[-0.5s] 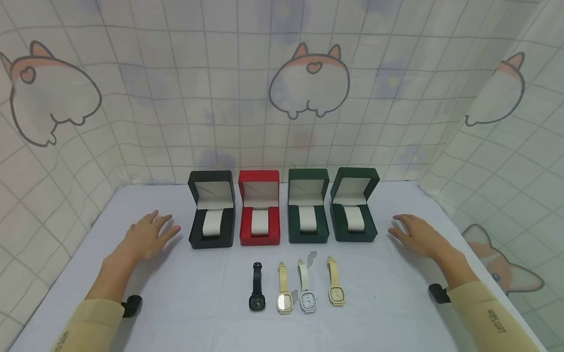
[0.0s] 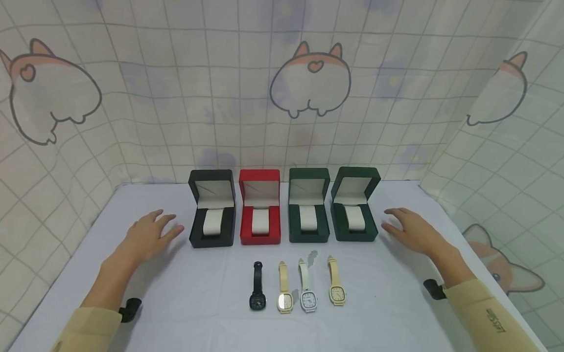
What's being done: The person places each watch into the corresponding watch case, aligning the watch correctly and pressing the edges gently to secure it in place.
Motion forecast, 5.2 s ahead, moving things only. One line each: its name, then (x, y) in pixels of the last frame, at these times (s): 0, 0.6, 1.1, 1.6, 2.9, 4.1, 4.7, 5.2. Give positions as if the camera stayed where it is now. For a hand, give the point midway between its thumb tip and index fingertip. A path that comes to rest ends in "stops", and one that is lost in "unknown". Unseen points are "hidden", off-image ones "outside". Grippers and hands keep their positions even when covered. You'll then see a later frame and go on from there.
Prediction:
left hand: (182, 220) (190, 223) (203, 226) (217, 230) (252, 262) (260, 287) (258, 285) (258, 276)
right hand: (378, 217) (363, 215) (352, 216) (349, 217) (349, 214) (352, 212) (348, 210) (347, 210)

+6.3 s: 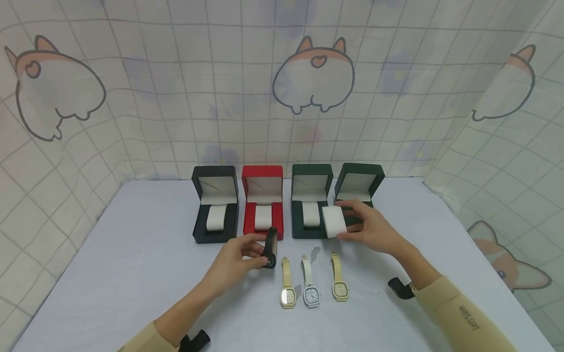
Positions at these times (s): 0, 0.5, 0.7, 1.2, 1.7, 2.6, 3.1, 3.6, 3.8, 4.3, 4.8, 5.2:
black wristwatch: (271, 255) (277, 252) (279, 250) (285, 249) (291, 251) (290, 246) (290, 244) (290, 242) (290, 242) (289, 240) (287, 237) (289, 235)
white watch cushion: (334, 222) (325, 230) (320, 234) (311, 242) (307, 246) (307, 241) (308, 239) (307, 239) (308, 240) (307, 238) (303, 236) (304, 234)
left hand: (268, 247) (275, 244) (277, 243) (283, 242) (288, 243) (290, 241) (290, 241) (289, 243) (289, 243) (291, 242) (291, 239) (292, 236)
right hand: (333, 219) (324, 228) (320, 231) (312, 239) (307, 242) (304, 238) (305, 235) stops

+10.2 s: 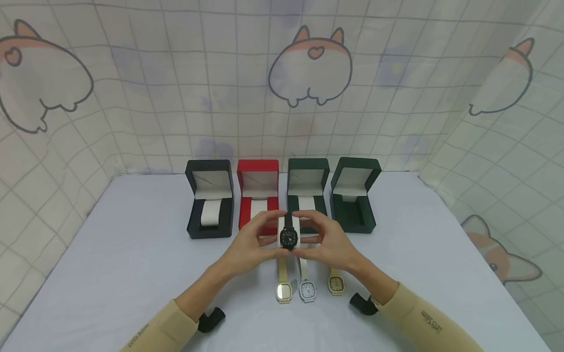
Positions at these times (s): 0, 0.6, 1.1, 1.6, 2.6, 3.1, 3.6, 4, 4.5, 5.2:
black wristwatch: (288, 237) (288, 235) (286, 234) (285, 233) (285, 229) (287, 226) (289, 228) (295, 230) (313, 227) (339, 211)
white watch cushion: (289, 233) (289, 233) (287, 233) (286, 233) (286, 231) (288, 229) (289, 230) (295, 232) (311, 229) (336, 214)
right hand: (292, 230) (291, 229) (290, 230) (289, 230) (288, 228) (290, 228) (291, 229) (296, 230) (312, 227) (337, 213)

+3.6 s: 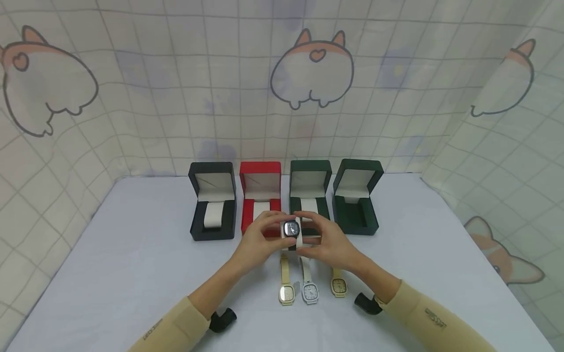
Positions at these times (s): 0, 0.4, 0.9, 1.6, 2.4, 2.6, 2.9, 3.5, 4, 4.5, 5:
black wristwatch: (292, 229) (297, 231) (316, 228) (341, 212) (359, 202) (361, 203) (358, 204) stops
white watch cushion: (292, 232) (297, 233) (313, 231) (339, 215) (356, 205) (358, 206) (356, 207) (356, 210) stops
left hand: (292, 227) (295, 229) (295, 229) (295, 232) (298, 234) (298, 234) (299, 234) (307, 229) (314, 222) (320, 215) (331, 202)
right hand: (294, 230) (298, 231) (315, 228) (340, 214) (357, 204) (359, 204) (356, 206) (355, 209) (354, 209) (361, 208) (375, 187)

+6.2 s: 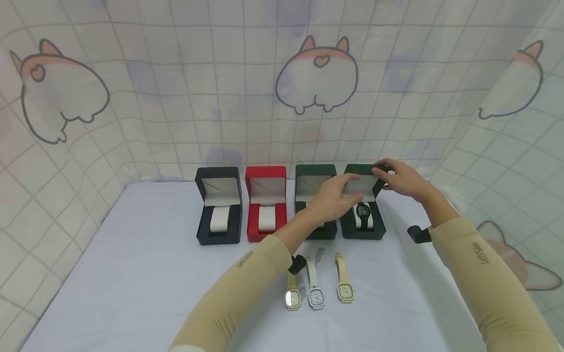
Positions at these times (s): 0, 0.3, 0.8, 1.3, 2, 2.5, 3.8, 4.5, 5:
dark green watch box: (363, 200) (364, 201) (364, 202) (365, 205) (365, 207) (366, 208) stops
left hand: (357, 186) (356, 183) (355, 181) (356, 181) (355, 180) (359, 185) (360, 195) (360, 200) (359, 204)
right hand: (368, 169) (368, 170) (370, 174) (372, 177) (374, 183) (373, 187) (372, 197) (372, 202) (371, 205)

